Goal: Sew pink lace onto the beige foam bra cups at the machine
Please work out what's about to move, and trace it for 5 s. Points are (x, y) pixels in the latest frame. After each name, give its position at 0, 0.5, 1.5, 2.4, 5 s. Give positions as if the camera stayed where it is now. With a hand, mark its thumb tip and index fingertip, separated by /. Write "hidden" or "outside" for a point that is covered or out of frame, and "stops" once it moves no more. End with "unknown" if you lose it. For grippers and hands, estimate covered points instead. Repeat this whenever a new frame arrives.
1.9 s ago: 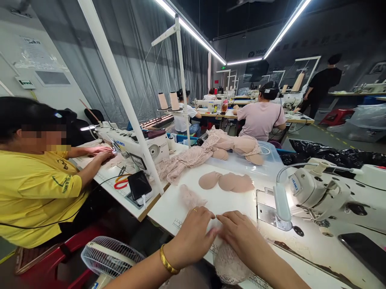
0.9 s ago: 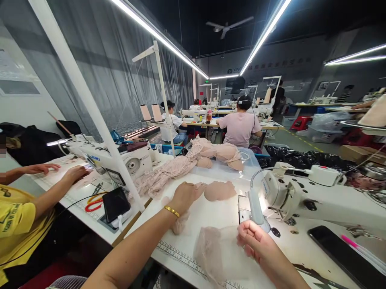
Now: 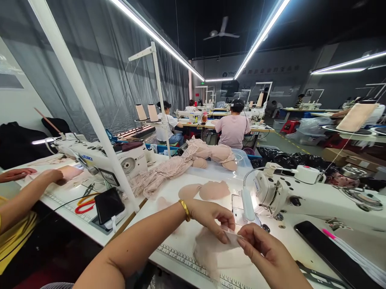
pink lace piece: (216, 252) (217, 211) (217, 206) (210, 206) (209, 207)
beige foam bra cup: (228, 239) (231, 225) (230, 203) (225, 206) hidden
left hand: (228, 253)/(230, 234) (226, 245)/(218, 239) (237, 230)/(230, 230) (265, 252)/(261, 254) (246, 215)/(241, 215)
right hand: (238, 236)/(239, 245) (247, 240)/(237, 241) (265, 232)/(262, 233) (313, 275)/(301, 258) (255, 214)/(255, 220)

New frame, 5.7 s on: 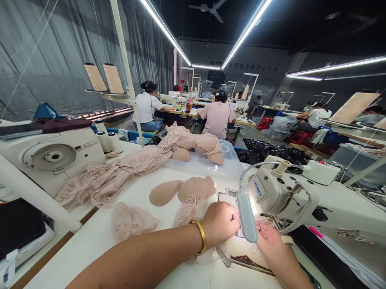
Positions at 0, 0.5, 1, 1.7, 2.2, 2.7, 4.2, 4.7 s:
pink lace piece: (188, 214) (188, 214) (188, 214) (188, 214) (188, 213) (190, 209) (201, 213) (201, 211)
left hand: (238, 224)/(229, 222) (238, 223)/(230, 225) (237, 223)/(230, 225) (234, 224)/(231, 224) (240, 224)/(230, 224) (235, 221)/(230, 219) (228, 245)/(221, 244) (223, 239)/(219, 243)
right hand: (244, 222)/(244, 226) (244, 222)/(244, 226) (244, 221)/(244, 225) (243, 223)/(245, 229) (240, 220)/(248, 229) (254, 226)/(258, 233) (251, 256)/(240, 253) (249, 255)/(240, 255)

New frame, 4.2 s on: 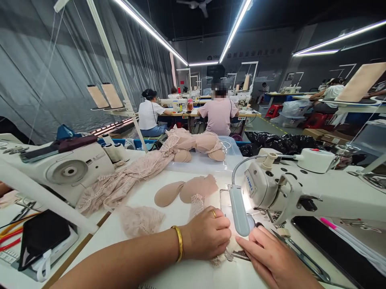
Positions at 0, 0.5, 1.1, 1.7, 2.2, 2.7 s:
pink lace piece: (202, 210) (202, 209) (202, 209) (211, 206) (236, 241) (235, 236)
left hand: (229, 240)/(222, 239) (224, 234)/(221, 238) (229, 243)/(221, 241) (237, 229)/(233, 230) (236, 226)/(231, 227) (225, 217)/(226, 221)
right hand: (252, 249)/(241, 247) (250, 249)/(241, 249) (248, 245)/(235, 239) (253, 235)/(241, 227) (254, 236)/(242, 225) (253, 238)/(246, 237)

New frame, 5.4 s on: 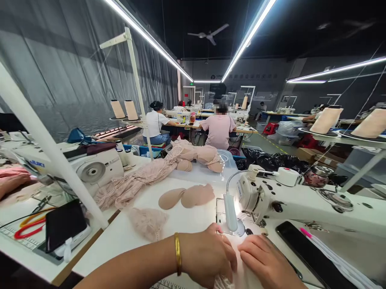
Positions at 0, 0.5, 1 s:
pink lace piece: (232, 271) (230, 260) (229, 261)
beige foam bra cup: (242, 265) (241, 251) (240, 251)
left hand: outside/(215, 284) (235, 277)/(219, 258) (234, 271)/(219, 253)
right hand: (244, 253)/(237, 258) (251, 242)/(239, 237) (249, 245)/(236, 237)

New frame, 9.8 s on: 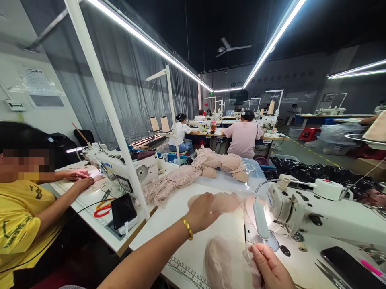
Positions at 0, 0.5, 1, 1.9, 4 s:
pink lace piece: (228, 261) (227, 267) (230, 280) (231, 221) (253, 240)
beige foam bra cup: (198, 201) (223, 206) (237, 258) (249, 236) (262, 242)
left hand: (220, 215)/(217, 203) (220, 203)/(221, 206) (243, 272)/(243, 232) (253, 249)/(251, 250) (256, 233)/(253, 232)
right hand: (253, 244)/(250, 261) (264, 243)/(254, 251) (254, 270)/(253, 255) (281, 259)/(262, 248) (282, 253)/(267, 241)

